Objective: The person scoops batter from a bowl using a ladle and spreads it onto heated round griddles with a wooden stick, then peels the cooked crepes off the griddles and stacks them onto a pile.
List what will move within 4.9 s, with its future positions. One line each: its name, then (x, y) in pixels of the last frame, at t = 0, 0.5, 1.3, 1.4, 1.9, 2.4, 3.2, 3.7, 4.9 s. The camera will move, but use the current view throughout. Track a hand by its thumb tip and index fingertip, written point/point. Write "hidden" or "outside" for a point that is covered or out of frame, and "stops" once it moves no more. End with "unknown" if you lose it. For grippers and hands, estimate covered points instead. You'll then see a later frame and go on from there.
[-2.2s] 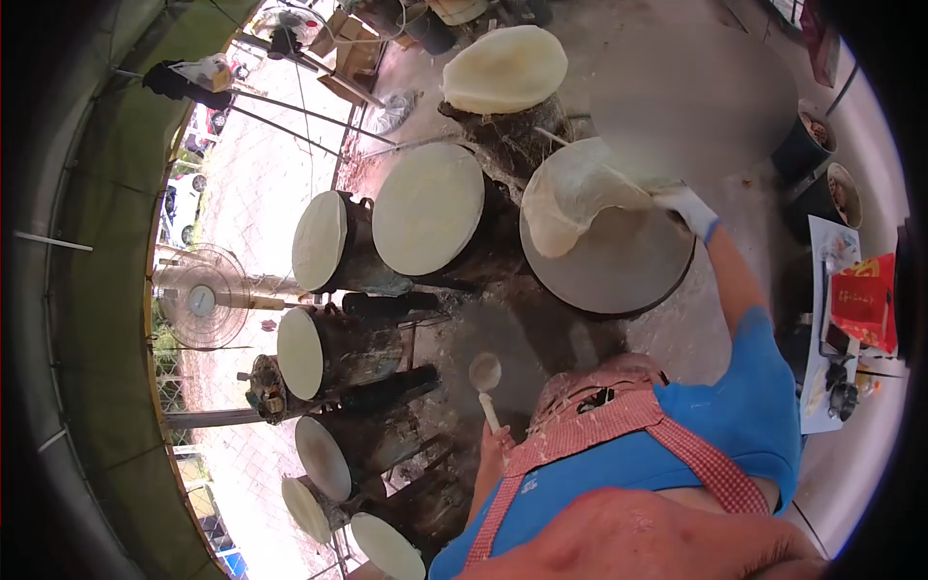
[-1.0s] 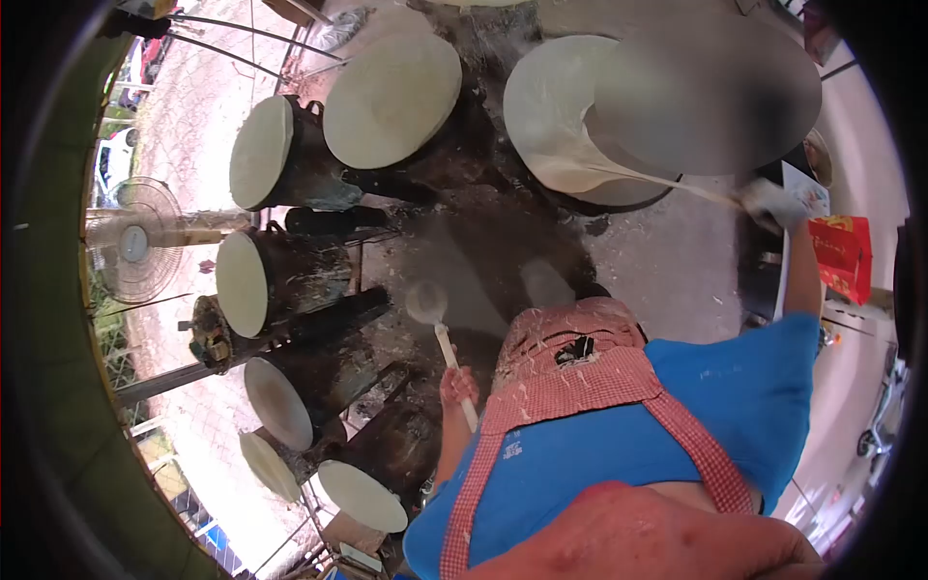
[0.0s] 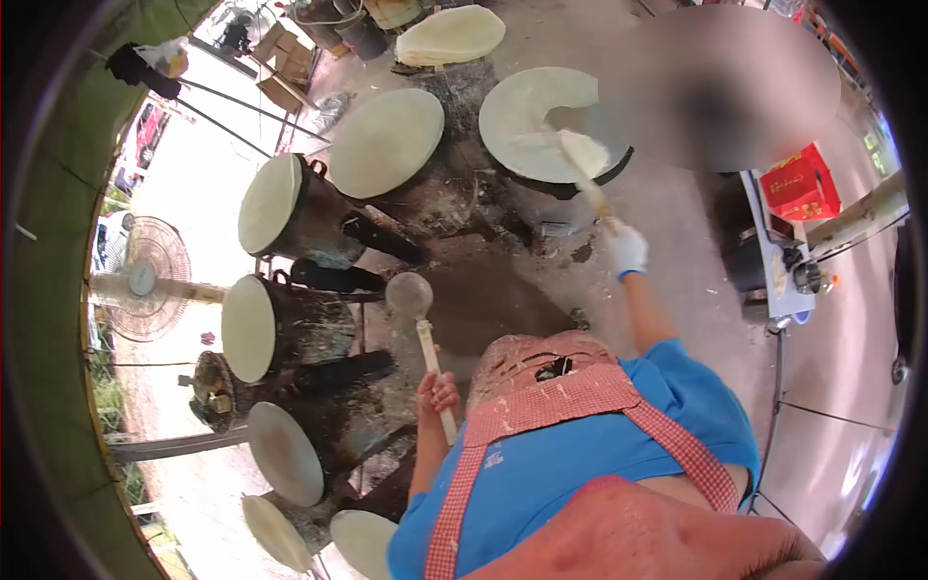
metal ladle with pale handle: (426, 339) (451, 320) (492, 294) (485, 295) (454, 302) (458, 254) (494, 202) (382, 306) (576, 524)
long wooden spreading stick: (583, 178) (607, 144) (602, 93) (617, 94) (582, 151) (596, 146) (551, 169) (381, 227) (526, 538)
left hand: (430, 372)/(437, 351) (453, 355)/(463, 337) (495, 321)/(497, 306) (493, 323)/(496, 313) (453, 320)/(461, 306) (456, 267)/(449, 283) (496, 220)/(498, 221) (393, 313)/(398, 313) (567, 520)/(573, 519)
right hand: (601, 226)/(604, 226) (612, 193)/(613, 192) (630, 131)/(630, 131) (631, 136)/(629, 139) (610, 195)/(608, 195) (632, 173)/(633, 168) (603, 230)/(605, 217) (443, 239)/(444, 239) (501, 527)/(490, 526)

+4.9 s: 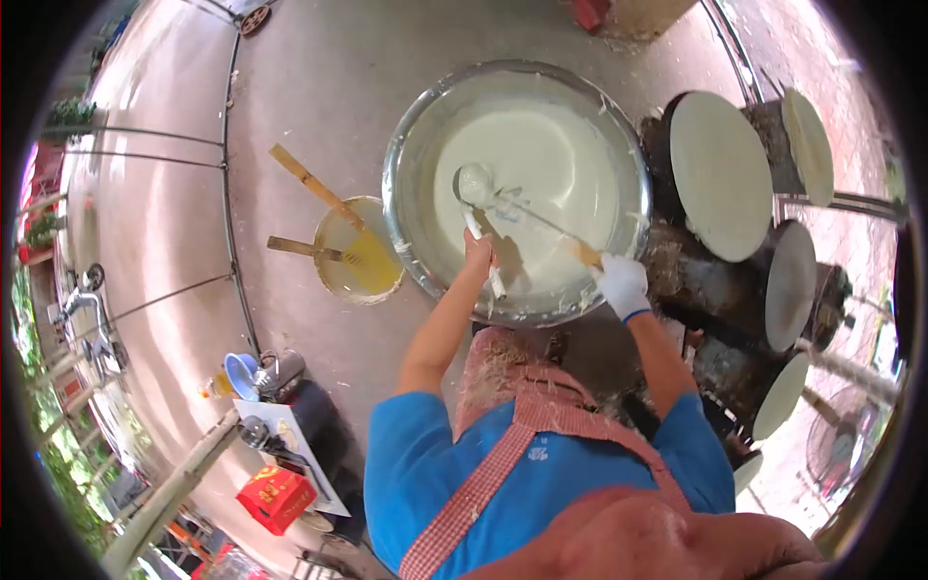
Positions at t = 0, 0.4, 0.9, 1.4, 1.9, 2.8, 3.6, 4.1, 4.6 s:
metal ladle with pale handle: (474, 222) (506, 226) hidden (568, 342) (758, 332) (802, 290) (769, 273) (759, 268) (732, 307)
long wooden spreading stick: (554, 228) (576, 238) hidden (663, 288) (750, 359) (805, 346) (811, 338) (810, 305) (810, 327)
left hand: (490, 235)/(480, 229) (516, 240)/(506, 234) unknown
right hand: (596, 267)/(608, 259) (622, 290)/(632, 279) (850, 310)/(857, 267) (690, 368)/(690, 356) (725, 422)/(720, 413) (779, 386)/(782, 381) (793, 350)/(789, 343) (793, 343)/(791, 336) (802, 351)/(799, 343)

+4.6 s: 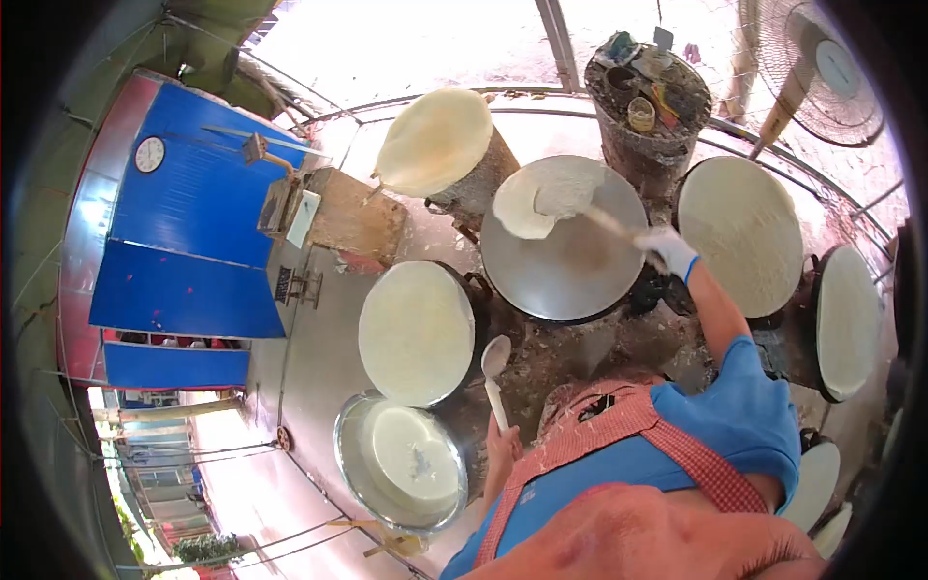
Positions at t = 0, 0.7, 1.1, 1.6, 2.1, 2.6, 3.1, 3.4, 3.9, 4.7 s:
metal ladle with pale handle: (494, 394) (505, 428) (507, 444) (501, 460) (471, 465) (448, 483) (474, 464) (489, 452) (519, 440) (483, 439)
long wooden spreading stick: (602, 217) (562, 254) (556, 255) (577, 274) (539, 337) (553, 334) (616, 294) (615, 302) (621, 202) (611, 282)
left hand: (518, 428)/(497, 406) (529, 448)/(515, 437) (530, 459)/(517, 452) (522, 477)/(511, 470) (477, 484)/(475, 484) (454, 513)/(461, 496) (474, 489)/(482, 487) (484, 473)/(491, 468) (520, 461)/(517, 472) (480, 456)/(480, 470)
right hand: (633, 239)/(626, 237) (617, 247)/(614, 252) (621, 244)/(613, 244) (657, 255)/(656, 249) (581, 387)/(589, 376) (587, 373)/(594, 369) (637, 342)/(642, 338) (637, 342)/(642, 335) (648, 254)/(652, 249) (631, 315)/(632, 306)

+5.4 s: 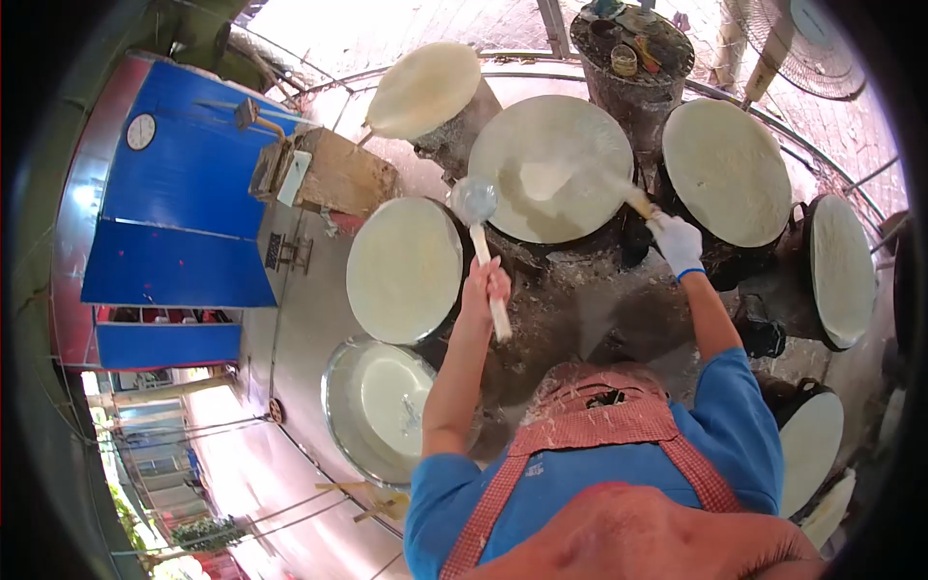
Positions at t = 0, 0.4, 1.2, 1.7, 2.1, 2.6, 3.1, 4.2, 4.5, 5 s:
metal ladle with pale handle: (481, 249) (500, 269) (695, 364) (726, 320) (749, 306) (781, 370) (789, 409) (555, 455) (432, 478) (406, 447)
long wooden spreading stick: (616, 186) (581, 231) (774, 295) (810, 256) hidden hidden outside (633, 330) (465, 388) (397, 410)
large thin round crepe: (842, 270) (842, 270) (842, 270) (842, 270) (876, 260) hidden (816, 525) stops
left hand: (496, 263)/(487, 268) (512, 281)/(513, 284) (681, 370)/(694, 373) (716, 322)/(711, 329) (741, 312)/(737, 309) (770, 365)/(772, 375) (782, 405)/(782, 415) (558, 467)/(561, 470) (442, 489)/(440, 484) (410, 444)/(410, 445)
right hand: (650, 225)/(656, 220) (619, 281)/(624, 271) (765, 371)/(771, 377) (821, 297)/(828, 298) (900, 292)/(899, 290) unknown

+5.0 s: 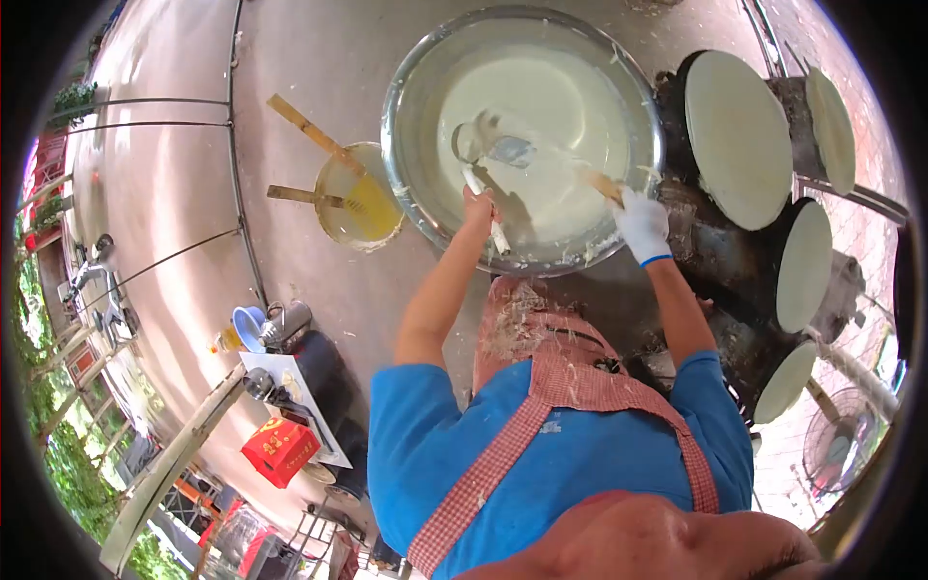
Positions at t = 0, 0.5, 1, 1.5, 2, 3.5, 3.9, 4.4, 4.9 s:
metal ladle with pale handle: (476, 183) (520, 153) outside (670, 296) (773, 421) (762, 439) (763, 429) (767, 425) (763, 436)
long wooden spreading stick: (577, 170) (592, 165) (851, 123) (723, 244) (741, 422) (710, 498) (715, 501) (730, 483) (714, 493)
left hand: (490, 189)/(479, 184) (529, 166)/(523, 161) (555, 469)/(510, 387) (643, 336)/(651, 318) (768, 420)/(768, 425) (758, 434)/(763, 437) (760, 420)/(767, 423) (759, 430)/(765, 419) (752, 445)/(758, 432)
right hand: (609, 212)/(620, 202) (639, 224)/(650, 217) (796, 292)/(800, 247) (702, 375)/(699, 364) (698, 462)/(696, 457) (708, 492)/(705, 491) (713, 492)/(712, 488) (709, 494)/(710, 488) (703, 499)/(703, 494)

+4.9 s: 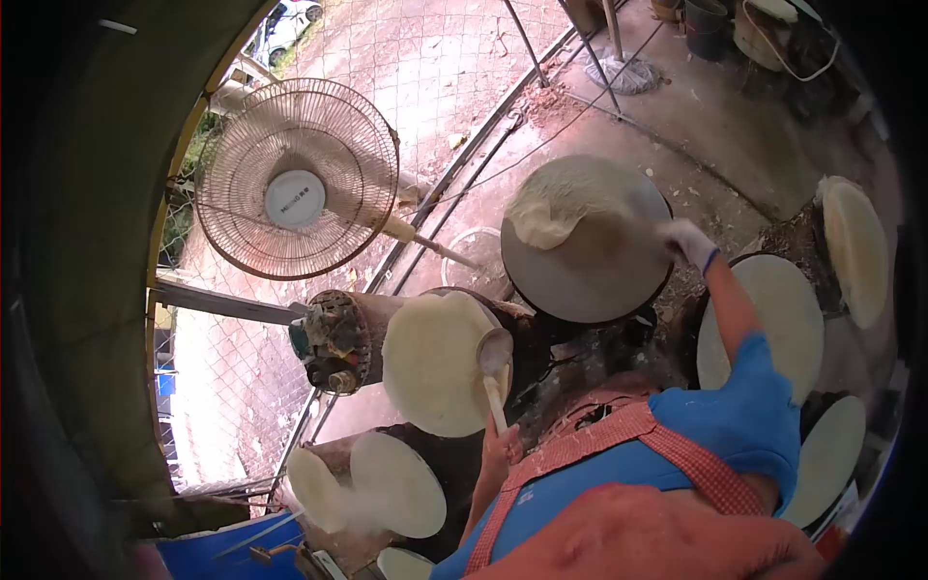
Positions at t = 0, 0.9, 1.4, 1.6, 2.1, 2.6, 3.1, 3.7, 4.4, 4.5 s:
metal ladle with pale handle: (493, 391) (488, 424) (490, 443) (478, 447) (461, 463) (437, 484) (457, 457) (483, 431) (463, 436) (468, 436)
long wooden spreading stick: (624, 222) (551, 228) (553, 267) (632, 296) (560, 343) (611, 329) (626, 306) (635, 318) (624, 276) (600, 287)
left hand: (517, 427)/(502, 407) (514, 452)/(495, 435) (509, 470)/(491, 454) (493, 478)/(482, 459) (465, 497)/(464, 472) (443, 519)/(447, 492) (462, 490)/(464, 468) (486, 466)/(486, 444) (469, 463)/(469, 444) (470, 459)/(472, 442)
right hand: (651, 239)/(647, 240) (615, 229)/(608, 227) (626, 246)/(617, 243) (733, 309)/(731, 307) (583, 385)/(589, 378) (623, 377)/(632, 369) (634, 335)/(638, 323) (648, 359)/(653, 351) (635, 327)/(634, 317) (617, 342)/(621, 331)

